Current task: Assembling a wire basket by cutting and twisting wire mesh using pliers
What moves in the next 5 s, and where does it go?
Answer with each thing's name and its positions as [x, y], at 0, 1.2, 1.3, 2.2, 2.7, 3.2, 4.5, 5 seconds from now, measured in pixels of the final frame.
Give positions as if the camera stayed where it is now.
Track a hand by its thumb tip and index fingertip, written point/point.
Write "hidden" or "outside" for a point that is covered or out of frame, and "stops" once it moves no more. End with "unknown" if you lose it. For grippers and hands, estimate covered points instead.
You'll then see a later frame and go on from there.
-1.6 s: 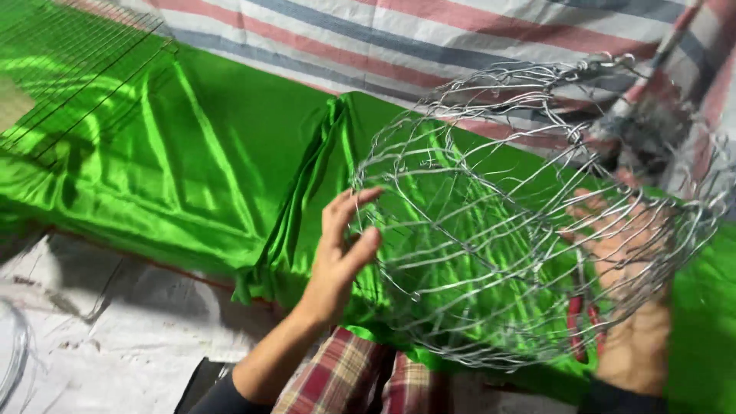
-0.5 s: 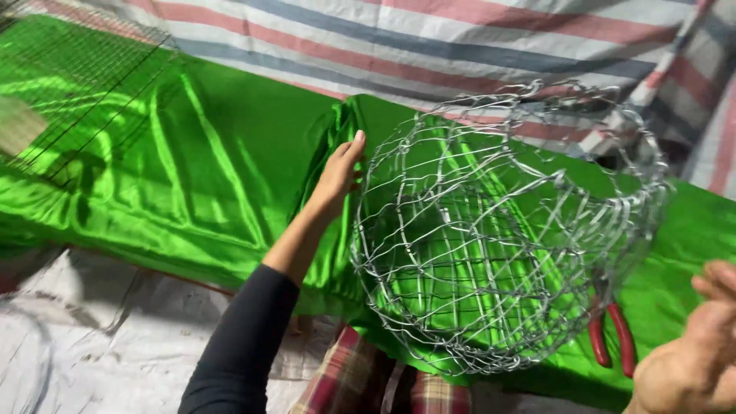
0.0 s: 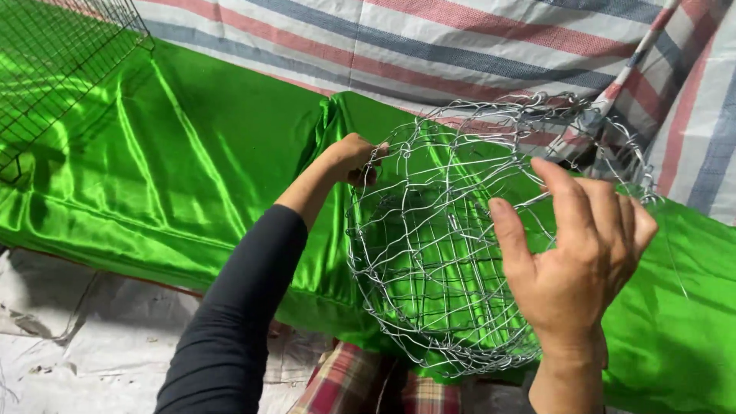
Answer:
woven silver wire basket: [495, 230] [490, 219] [485, 219] [485, 218] [520, 219] [523, 198] [554, 254] [545, 243]
left hand: [391, 145]/[379, 163] [369, 146]/[375, 169] [368, 142]/[377, 167] [360, 137]/[381, 176] [357, 156]/[371, 171] [372, 142]/[371, 171] [478, 313]/[443, 273] [455, 304]/[431, 263]
right hand: [491, 201]/[534, 165] [496, 207]/[538, 167] [498, 208]/[538, 166] [507, 205]/[543, 163] unknown

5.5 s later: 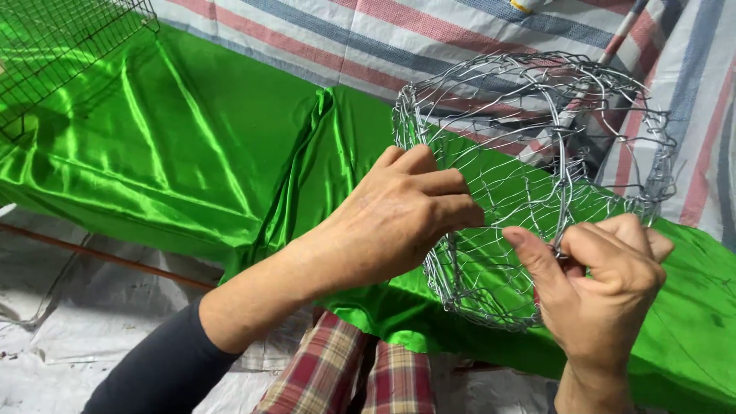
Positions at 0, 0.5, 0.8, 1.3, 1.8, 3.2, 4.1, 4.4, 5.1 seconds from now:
woven silver wire basket: [531, 184] [534, 181] [528, 182] [522, 182] [522, 178] [529, 162] [481, 181] stops
left hand: [470, 227]/[478, 221] [471, 206]/[463, 206] [441, 189]/[501, 165] [472, 196]/[498, 155] [468, 182]/[520, 165] [433, 194]/[405, 187] [325, 172]/[351, 174] [335, 151]/[349, 157] [368, 121]/[370, 128]
right hand: [507, 230]/[574, 289] [503, 228]/[570, 283] [499, 228]/[568, 283] [488, 231]/[567, 285] [493, 231]/[572, 282] [488, 207]/[544, 223] [597, 147]/[624, 132] [589, 133]/[595, 137] [595, 150]/[598, 155]

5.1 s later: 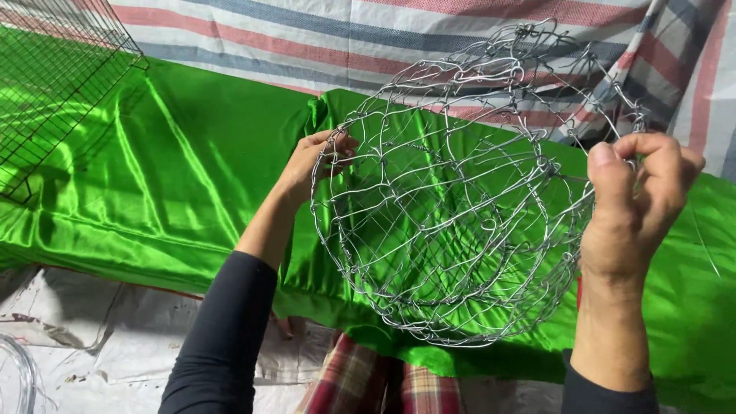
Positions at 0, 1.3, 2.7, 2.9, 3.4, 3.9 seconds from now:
woven silver wire basket: [474, 190] [464, 189] [450, 194] [451, 197] [465, 195] [461, 196]
left hand: [348, 136]/[354, 142] [354, 115]/[359, 133] [346, 112]/[373, 129] [357, 112]/[375, 134] [353, 119]/[370, 134] [362, 131]/[373, 146]
right hand: [607, 154]/[614, 157] [583, 142]/[592, 143] [561, 136]/[567, 140] [569, 139]/[574, 143] [582, 141]/[587, 137] [585, 150]/[588, 149]

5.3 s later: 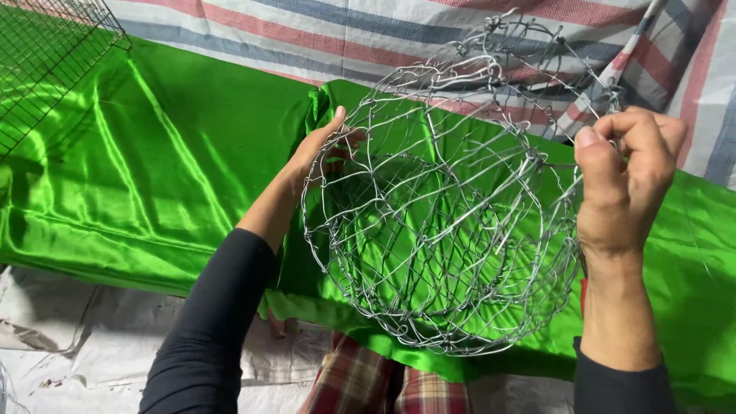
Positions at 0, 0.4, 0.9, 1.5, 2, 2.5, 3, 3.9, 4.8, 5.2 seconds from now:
woven silver wire basket: [458, 190] [458, 189] [466, 191] [473, 201] [503, 195] [501, 218] [492, 219] [473, 209] [458, 209] [455, 211]
left hand: [343, 109]/[365, 140] [326, 109]/[346, 151] [341, 101]/[374, 126] [322, 130]/[358, 141] [330, 149]/[366, 156] [332, 269]/[324, 225] [430, 370]/[409, 311] [412, 342]/[382, 294] [407, 339]/[390, 301] [404, 339]/[387, 311]
right hand: [588, 137]/[590, 143] [586, 133]/[587, 139] [608, 147]/[606, 150] [640, 169]/[631, 170] [693, 163]/[710, 173] [655, 262]/[684, 221] [555, 354]/[570, 343] [484, 359]/[533, 332] [500, 348]/[514, 331] [496, 343]/[510, 334]

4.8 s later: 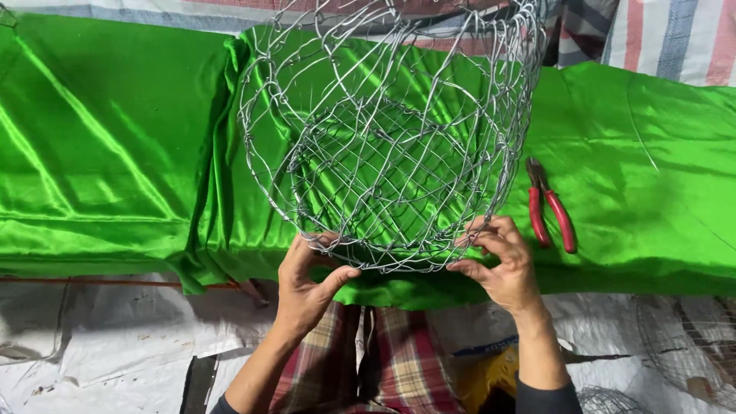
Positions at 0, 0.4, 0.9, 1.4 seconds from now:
woven silver wire basket: [389, 132] [387, 136] [394, 113] [405, 98]
left hand: [357, 270]/[336, 236] [355, 270]/[335, 247] [244, 213]/[226, 180] [211, 93]/[224, 67]
right hand: [450, 262]/[462, 244] [446, 258]/[460, 248] [560, 191]/[545, 162] [543, 145]/[538, 121]

